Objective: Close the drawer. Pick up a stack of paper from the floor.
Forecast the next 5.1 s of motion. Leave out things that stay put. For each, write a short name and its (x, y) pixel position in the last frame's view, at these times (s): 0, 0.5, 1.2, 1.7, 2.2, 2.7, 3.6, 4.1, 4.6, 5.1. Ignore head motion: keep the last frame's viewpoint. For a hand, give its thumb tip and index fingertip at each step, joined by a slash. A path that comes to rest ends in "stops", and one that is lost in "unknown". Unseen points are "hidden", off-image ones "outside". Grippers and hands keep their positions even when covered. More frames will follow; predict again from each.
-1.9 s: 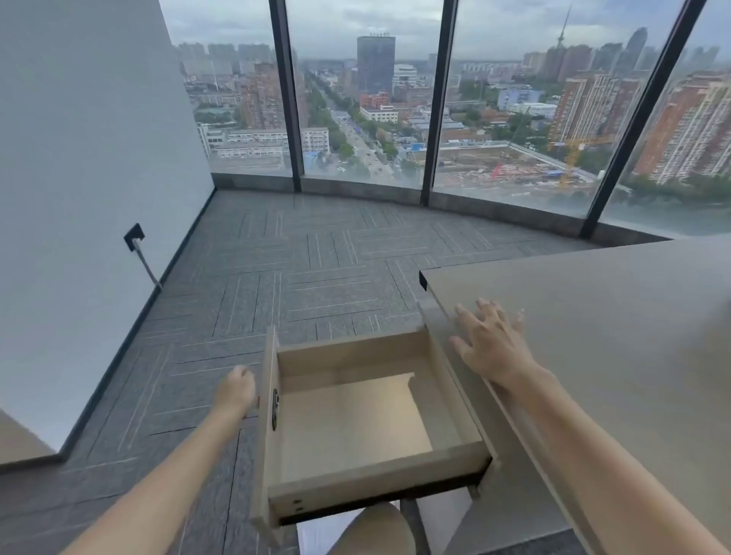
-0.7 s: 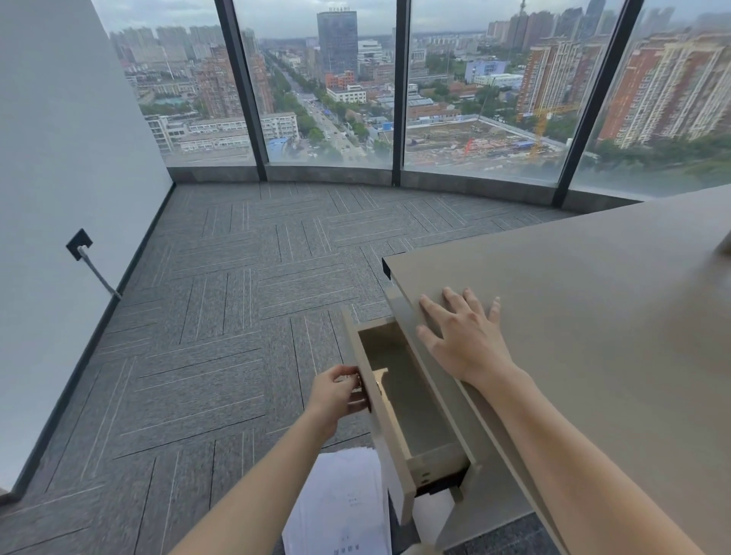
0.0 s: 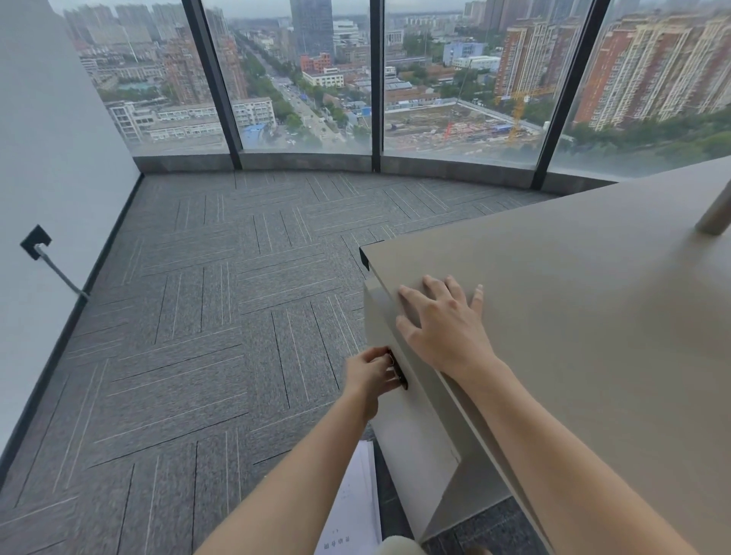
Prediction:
stack of white paper: (354, 506) (354, 506) (354, 506) (354, 506) (354, 506) (354, 506) (354, 506) (325, 511) stops
left hand: (392, 360)/(398, 353) (395, 359)/(391, 364) (391, 364)/(394, 368) (368, 360)/(369, 380) (240, 438)/(226, 454) (169, 512)/(172, 511) (269, 497)/(264, 497) (272, 516)/(271, 512) (283, 521)/(268, 521) (295, 516)/(276, 520)
right hand: (401, 313)/(401, 283) (401, 315)/(401, 284) (402, 315)/(402, 284) (401, 321)/(403, 290) (289, 441)/(309, 384) (253, 476)/(276, 425) (331, 468)/(342, 460) (356, 488)/(373, 476) (355, 485)/(358, 481) (346, 495)/(356, 483)

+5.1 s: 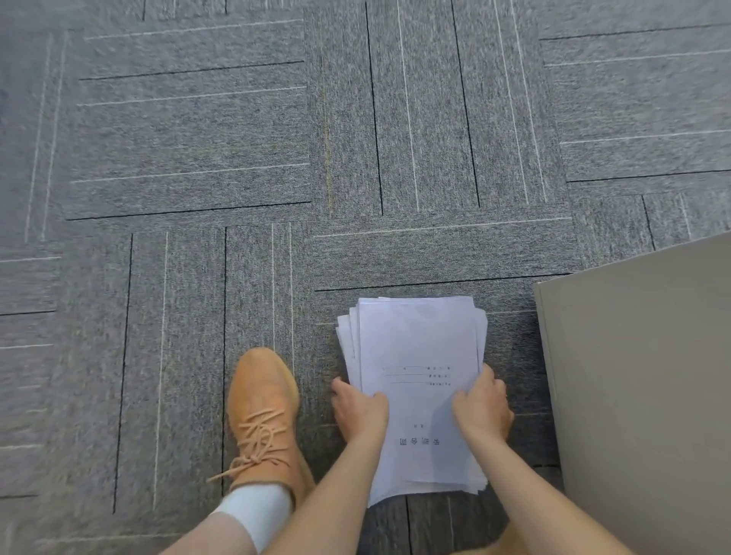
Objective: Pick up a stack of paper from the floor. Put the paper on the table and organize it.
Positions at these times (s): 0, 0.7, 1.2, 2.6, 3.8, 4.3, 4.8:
stack of white paper: (416, 395) (412, 403) (435, 353) hidden hidden hidden hidden
left hand: (378, 398)/(346, 384) (367, 398)/(370, 377) (339, 355)/(350, 300) unknown
right hand: (464, 391)/(480, 374) (457, 391)/(460, 382) (528, 320)/(528, 301) unknown

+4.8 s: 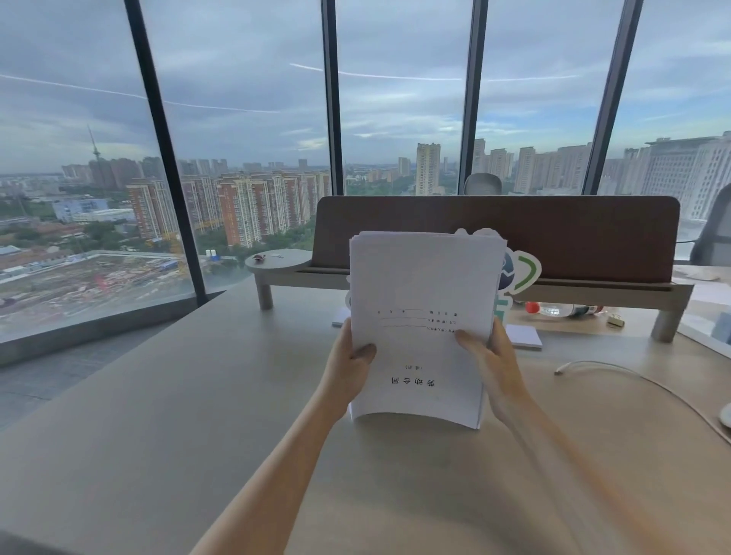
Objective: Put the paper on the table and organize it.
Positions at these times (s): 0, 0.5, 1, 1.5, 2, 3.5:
stack of white paper: (420, 327) (420, 329) (426, 327) (424, 324) (372, 344) (241, 342)
left hand: (369, 353)/(378, 319) (366, 361)/(377, 330) (369, 371)/(381, 346) (369, 380)/(373, 367) (316, 393)/(326, 385) (187, 353)/(187, 345)
right hand: (456, 336)/(462, 313) (464, 343)/(463, 320) (472, 362)/(474, 345) (471, 373)/(472, 363) (420, 376)/(416, 360) (274, 353)/(271, 349)

